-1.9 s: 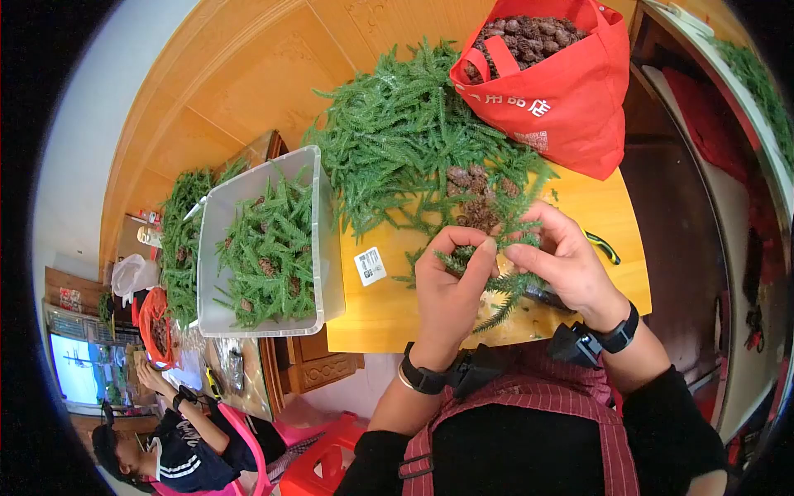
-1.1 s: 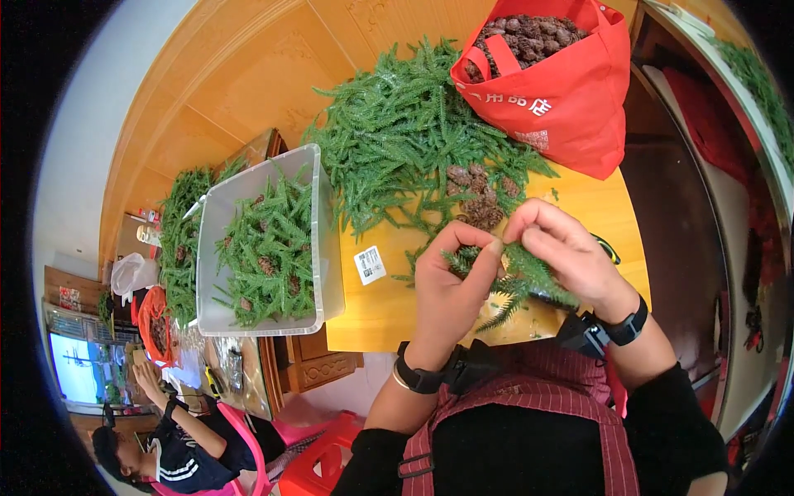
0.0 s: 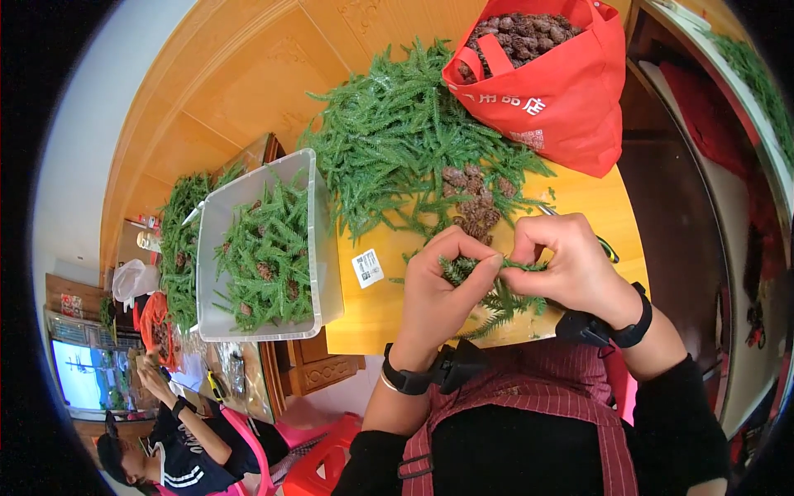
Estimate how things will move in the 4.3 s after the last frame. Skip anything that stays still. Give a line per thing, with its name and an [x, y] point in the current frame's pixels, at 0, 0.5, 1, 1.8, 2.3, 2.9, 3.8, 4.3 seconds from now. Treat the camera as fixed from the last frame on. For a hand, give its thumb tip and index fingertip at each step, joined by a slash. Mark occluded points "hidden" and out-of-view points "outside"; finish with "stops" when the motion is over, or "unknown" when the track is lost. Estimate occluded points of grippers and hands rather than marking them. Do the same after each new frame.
green artificial pine sprig: [500, 279] [489, 266] [501, 259] [500, 252] [500, 251] [502, 279] [510, 281] [497, 284]
left hand: [496, 264]/[488, 264] [487, 247]/[483, 249] [482, 262]/[483, 257] [484, 270]/[486, 267] [486, 272]/[487, 272] [490, 261]/[487, 260] [496, 279]/[496, 275] [487, 256]/[487, 257]
right hand: [504, 279]/[528, 270] [506, 244]/[518, 240] [514, 260]/[514, 259] [513, 275]/[522, 256] [505, 279]/[507, 263] [527, 259]/[507, 256] [519, 298]/[524, 277] [521, 259]/[528, 253]

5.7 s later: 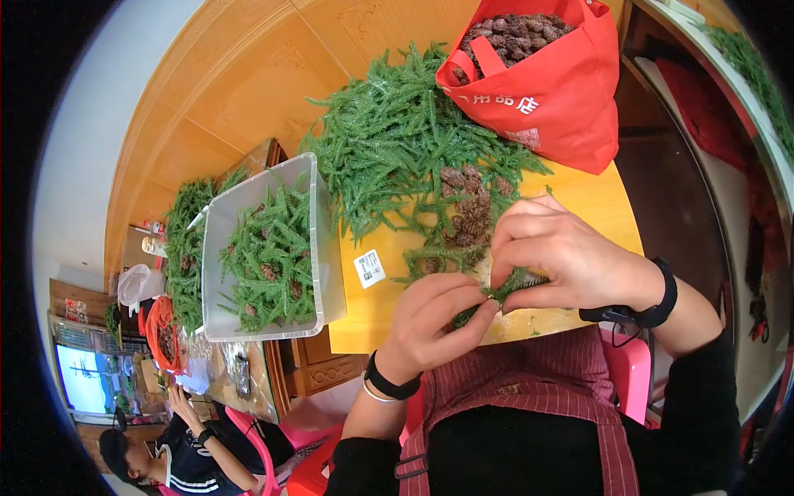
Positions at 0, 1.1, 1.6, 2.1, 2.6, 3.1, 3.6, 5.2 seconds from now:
green artificial pine sprig: [499, 290] [509, 235] [499, 255] [491, 239] [481, 230] [487, 220] [488, 220] [470, 208]
yellow and black needle-nose pliers: [572, 226] [572, 226] [572, 226] [578, 230] [574, 297] [546, 277] [540, 271] [546, 270]
left hand: [483, 313]/[496, 309] [505, 257]/[501, 243] [511, 266]/[502, 243] [496, 260]/[486, 240] [484, 251]/[470, 232] [480, 247]/[460, 235] [476, 252]/[465, 235] [469, 239]/[460, 221]
right hand: [515, 307]/[509, 286] [543, 275]/[542, 259] [542, 281]/[543, 269] [592, 255]/[593, 229] [603, 307]/[592, 318] [573, 313]/[560, 309] [567, 303]/[549, 299] [573, 300]/[569, 311]

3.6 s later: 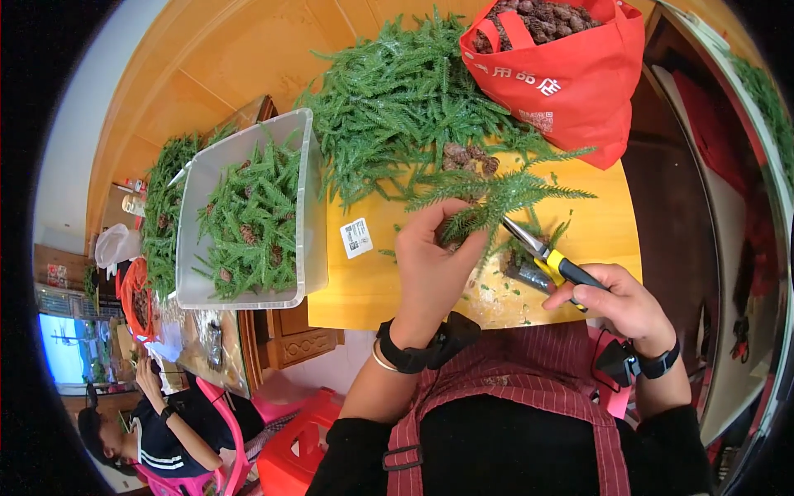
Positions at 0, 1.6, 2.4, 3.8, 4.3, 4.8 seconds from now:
green artificial pine sprig: [499, 197] [481, 182] [486, 171] [497, 186] [512, 202] [510, 205]
left hand: [481, 230]/[471, 210] [477, 215]/[469, 195] [479, 203]/[472, 185] [489, 214]/[451, 170] [489, 221]/[494, 205] [485, 223]/[493, 211]
right hand: [573, 295]/[552, 289] [578, 293]/[571, 303] [577, 294]/[558, 282] [577, 287]/[564, 301] [586, 283]/[568, 304] [604, 266]/[609, 310]

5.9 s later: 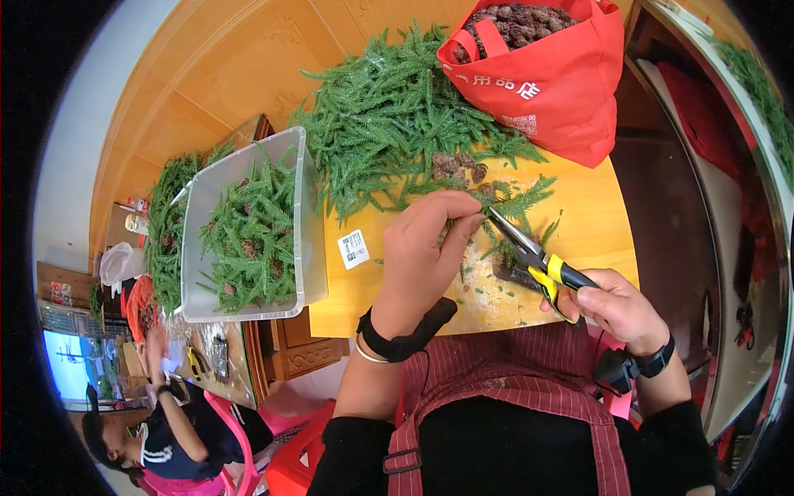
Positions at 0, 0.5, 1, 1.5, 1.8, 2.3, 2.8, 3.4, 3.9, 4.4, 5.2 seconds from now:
green artificial pine sprig: [494, 208] [497, 210] [497, 208] [500, 215] [498, 216] [501, 213] [502, 211] [499, 214] [480, 272] [473, 253] [473, 249]
yellow and black needle-nose pliers: [546, 267] [549, 267] [547, 267] [545, 266] [540, 266] [542, 269] [541, 271] [542, 271] [544, 308] [557, 277] [533, 273]
left hand: [467, 216]/[470, 208] [469, 219]/[468, 209] [473, 213]/[472, 205] [482, 215]/[476, 206] [481, 215]/[477, 212] [477, 221]/[471, 210] [480, 221]/[472, 212] [481, 218]/[474, 211] [462, 230]/[483, 204] [455, 246]/[467, 226] [457, 248]/[459, 227]
right hand: [579, 291]/[561, 310] [588, 282]/[547, 287] [584, 290]/[545, 290] [569, 292]/[548, 302] [559, 294]/[543, 304] [576, 296]/[534, 291] [578, 296]/[532, 289] [575, 294]/[535, 296] [580, 320]/[569, 347] [583, 305]/[565, 308] [551, 310]/[530, 297]

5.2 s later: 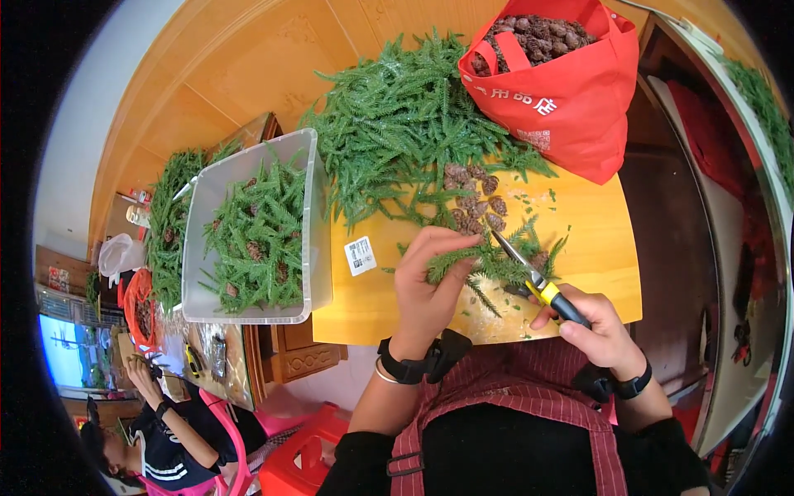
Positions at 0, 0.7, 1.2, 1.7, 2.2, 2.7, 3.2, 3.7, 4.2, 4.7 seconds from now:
green artificial pine sprig: [484, 262] [486, 271] [470, 281] [461, 280] [479, 264] [444, 265] [428, 255] stops
yellow and black needle-nose pliers: [543, 289] [524, 277] [503, 273] [541, 218] stops
small brown pine cone: [495, 222] [495, 222] [495, 222] [495, 222] [495, 222] [495, 222] [495, 222] [495, 222] [510, 227] [527, 234]
short thin wire: hidden hidden hidden hidden hidden hidden hidden [496, 260] [542, 237] [555, 253]
left hand: [470, 261]/[474, 240] [481, 268]/[471, 261] [467, 267]/[461, 266] [447, 257]/[455, 248] [468, 260]/[472, 241] [436, 264]/[431, 236] [493, 282]/[497, 278] [460, 252]/[461, 248] [500, 235]/[506, 226] [525, 246]/[524, 223]
right hand: [559, 325]/[538, 311] [535, 317]/[528, 312] [513, 305]/[522, 308] [551, 245]/[565, 239] [535, 270]/[537, 259] [558, 250]/[561, 244] [525, 288]/[530, 277] [511, 275]/[510, 261] [552, 241]/[552, 243] [570, 254]/[570, 251]

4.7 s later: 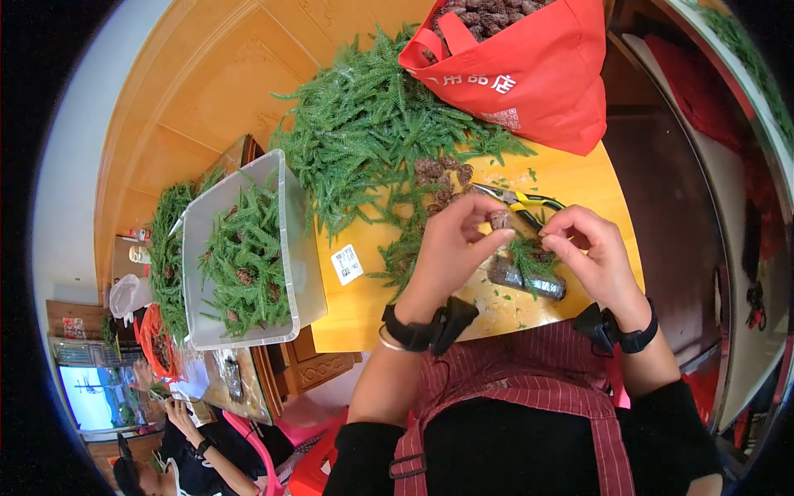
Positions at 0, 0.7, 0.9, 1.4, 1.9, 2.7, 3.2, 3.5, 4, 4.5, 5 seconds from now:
small brown pine cone: [502, 222] [491, 257] [490, 258] [492, 267] [489, 266] [477, 283] [486, 283] [488, 287] [490, 286] [496, 300] [499, 313]
short thin wire: [533, 239] [504, 261] [503, 261] [504, 262] [502, 260] hidden hidden hidden hidden hidden hidden
left hand: [503, 234]/[499, 211] [498, 278]/[480, 238] [500, 278]/[480, 241] [499, 285]/[485, 250] [473, 268]/[475, 248] [457, 274]/[468, 259] [468, 286]/[477, 265] [474, 285]/[478, 268] [473, 288]/[480, 270] [484, 296]/[488, 282] [494, 311]/[507, 293]
right hand: [550, 239]/[550, 235] [519, 259]/[520, 252] [518, 259]/[521, 252] [515, 269]/[517, 258] [516, 267]/[518, 256] [509, 277]/[503, 266] [512, 274]/[510, 267] [516, 277]/[516, 268] [517, 278]/[523, 270] [524, 291]/[507, 271] [522, 309]/[496, 294]

